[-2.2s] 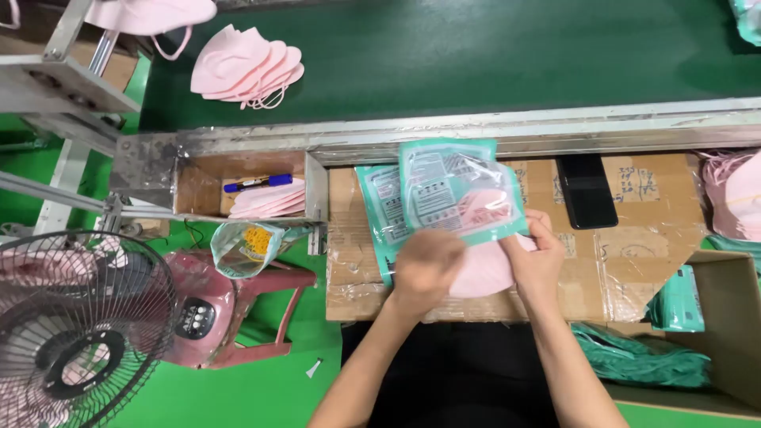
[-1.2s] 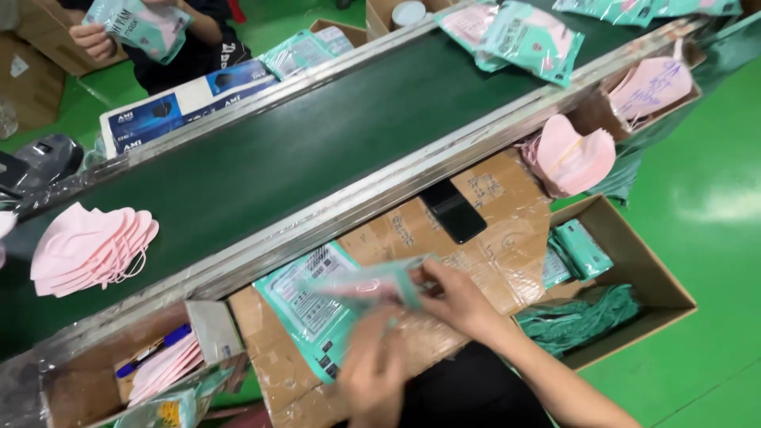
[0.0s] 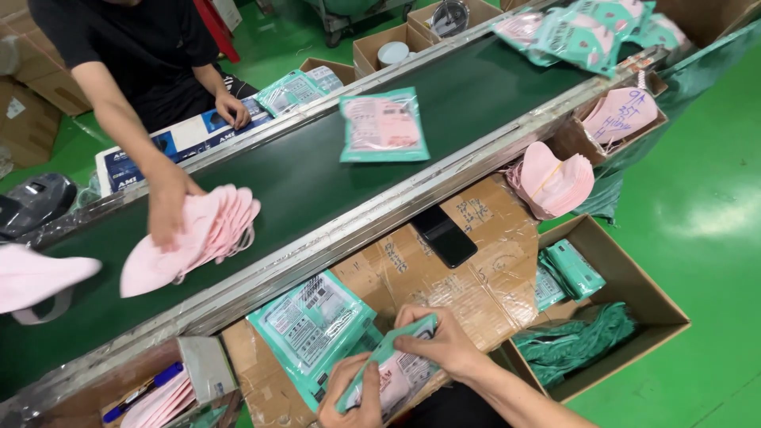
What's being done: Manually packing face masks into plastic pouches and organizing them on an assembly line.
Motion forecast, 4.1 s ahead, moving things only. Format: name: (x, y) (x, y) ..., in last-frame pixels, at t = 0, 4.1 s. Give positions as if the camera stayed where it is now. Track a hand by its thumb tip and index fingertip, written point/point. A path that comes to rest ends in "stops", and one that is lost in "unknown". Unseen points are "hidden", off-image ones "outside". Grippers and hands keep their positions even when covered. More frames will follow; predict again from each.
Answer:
left hand: (371, 364)/(373, 359) (434, 357)/(435, 348)
right hand: (396, 347)/(405, 346) (644, 331)/(636, 323)

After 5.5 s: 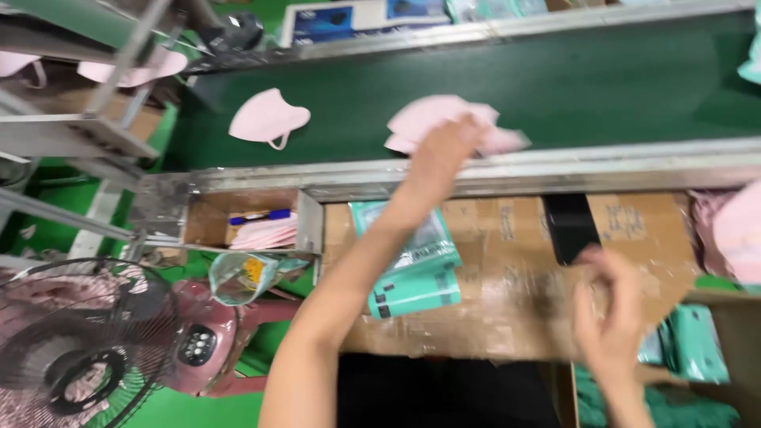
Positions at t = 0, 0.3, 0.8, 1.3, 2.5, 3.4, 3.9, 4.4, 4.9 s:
stack of pink face masks: (442, 125) (574, 291) (548, 290) (552, 293) (471, 287) (471, 252) (467, 255) (487, 300) (487, 325)
teal plastic mask pouch: (410, 241) (410, 241) (410, 241) (410, 241) (425, 235) (422, 218) (471, 258) (483, 296) (479, 319)
left hand: (475, 142)/(483, 136) (546, 303)/(554, 248) (540, 332)/(518, 247) (543, 319)/(524, 253) (436, 270)/(438, 256) (454, 264)/(445, 251) (479, 299)/(481, 276) (440, 275)/(443, 262) (457, 289)/(459, 280)
right hand: (575, 288)/(586, 258) (565, 297)/(570, 271) (532, 313)/(580, 258) (522, 316)/(580, 262) (482, 276)/(485, 270) (492, 280)/(481, 267) (507, 285)/(518, 269) (545, 280)/(547, 273) (530, 292)/(532, 296)

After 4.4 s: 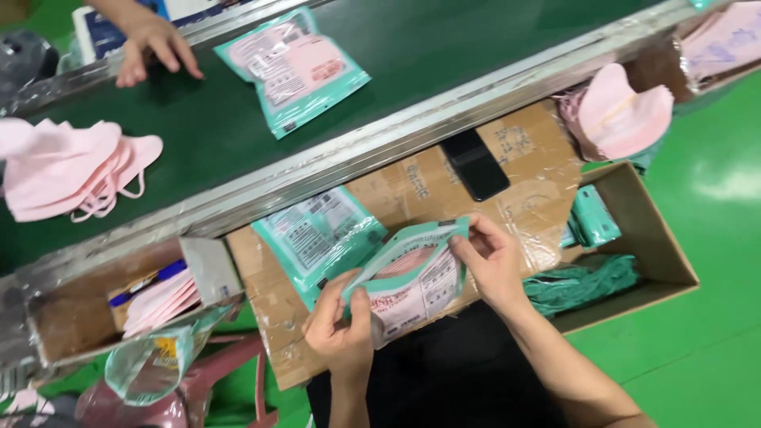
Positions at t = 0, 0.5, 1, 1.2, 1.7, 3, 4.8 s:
stack of pink face masks: (410, 289) (421, 312) (393, 315) (458, 202) hidden hidden hidden
teal plastic mask pouch: (408, 279) (419, 304) (389, 308) (462, 191) hidden hidden hidden
stack of empty teal pouches: (319, 244) (319, 244) (319, 244) (319, 244) (316, 271) (332, 263) (342, 264)
left hand: (356, 288)/(353, 274) (378, 293)/(376, 283) (365, 301)/(364, 294) (328, 301)/(322, 282) (276, 284)/(253, 270) (292, 265)/(263, 250) unknown
right hand: (452, 240)/(451, 233) (444, 258)/(448, 261) (424, 299)/(413, 276) (483, 213)/(486, 192) (355, 256)/(351, 231) (345, 251)/(352, 208) (416, 189)/(393, 179)

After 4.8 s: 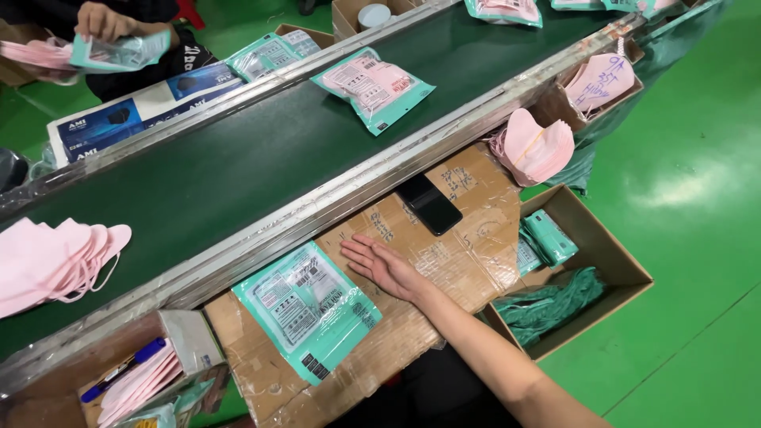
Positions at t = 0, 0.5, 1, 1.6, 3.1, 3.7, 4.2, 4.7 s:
stack of pink face masks: (57, 262) (57, 262) (57, 262) (207, 183) (425, 283) (426, 280) (419, 280) (430, 280)
right hand: (374, 242)/(352, 236) (373, 245)/(350, 239) (369, 246)/(346, 238) (389, 258)/(375, 250) (428, 310)/(429, 242) (423, 313)/(434, 236) (436, 294)/(435, 258) (449, 282)/(444, 263)

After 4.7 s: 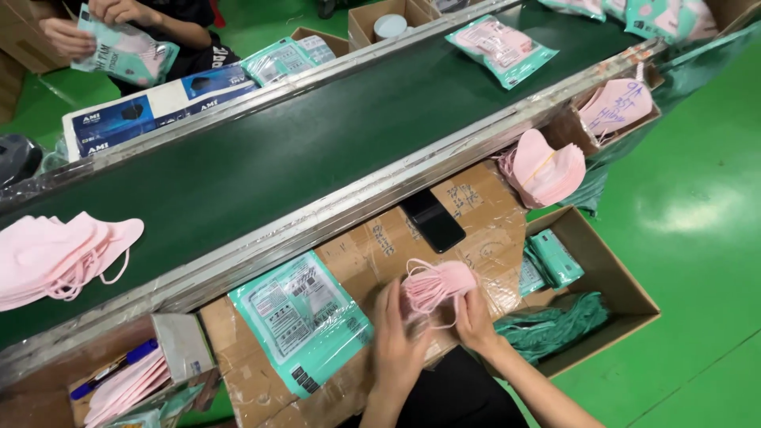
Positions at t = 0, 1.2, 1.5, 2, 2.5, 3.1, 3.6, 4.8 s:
stack of pink face masks: (436, 289) (351, 349) (367, 353) (379, 320) (353, 282) (371, 344) (391, 361) (395, 378)
teal plastic mask pouch: (301, 320) (286, 315) (300, 312) (339, 287) (352, 282) (372, 335) (386, 353) (391, 371)
left hand: (428, 319)/(394, 281) (328, 345)/(319, 322) (321, 329)/(317, 322) (366, 324)/(355, 309) (400, 333)/(389, 317) (327, 352)/(330, 333) (352, 355)/(352, 351) (383, 370)/(378, 369)
right hand: (455, 293)/(451, 273) (353, 324)/(353, 297) (363, 325)/(371, 314) (378, 292)/(394, 271) (388, 302)/(375, 295) (409, 301)/(423, 263) (411, 309)/(413, 309) (400, 369)/(404, 359)

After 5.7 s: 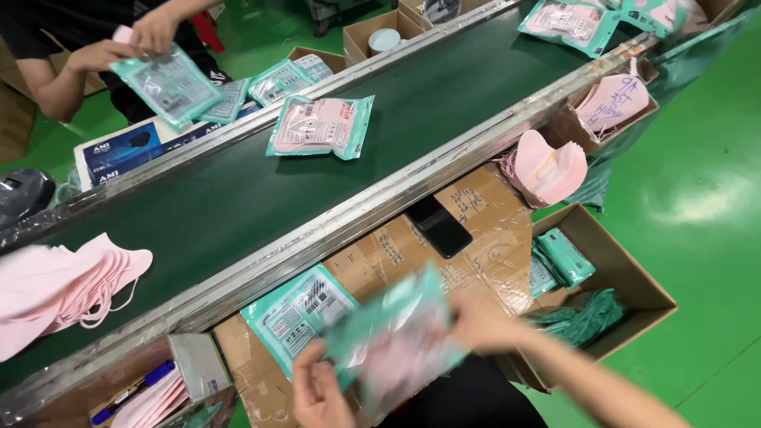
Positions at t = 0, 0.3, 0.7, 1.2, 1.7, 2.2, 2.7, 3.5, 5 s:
teal plastic mask pouch: (392, 341) (557, 21) hidden hidden hidden hidden hidden hidden hidden
stack of pink face masks: (71, 285) (71, 285) (71, 285) (169, 249) (367, 278) (425, 319) (429, 322) (424, 305) (361, 363)
left hand: (323, 360)/(320, 346) (306, 371)/(306, 361) (319, 374)/(319, 361) (252, 240)/(176, 209) (393, 305)/(399, 281) (432, 344)/(383, 284) (436, 336)/(380, 289) (408, 337)/(378, 305) (338, 361)/(330, 341)
right hand: (431, 341)/(424, 313) (494, 200)/(496, 178) (405, 288)/(401, 294) (405, 302)/(403, 305) (425, 304)/(428, 252) (438, 332)/(436, 269) (436, 334)/(442, 262) (446, 303)/(442, 289) (361, 337)/(364, 308)

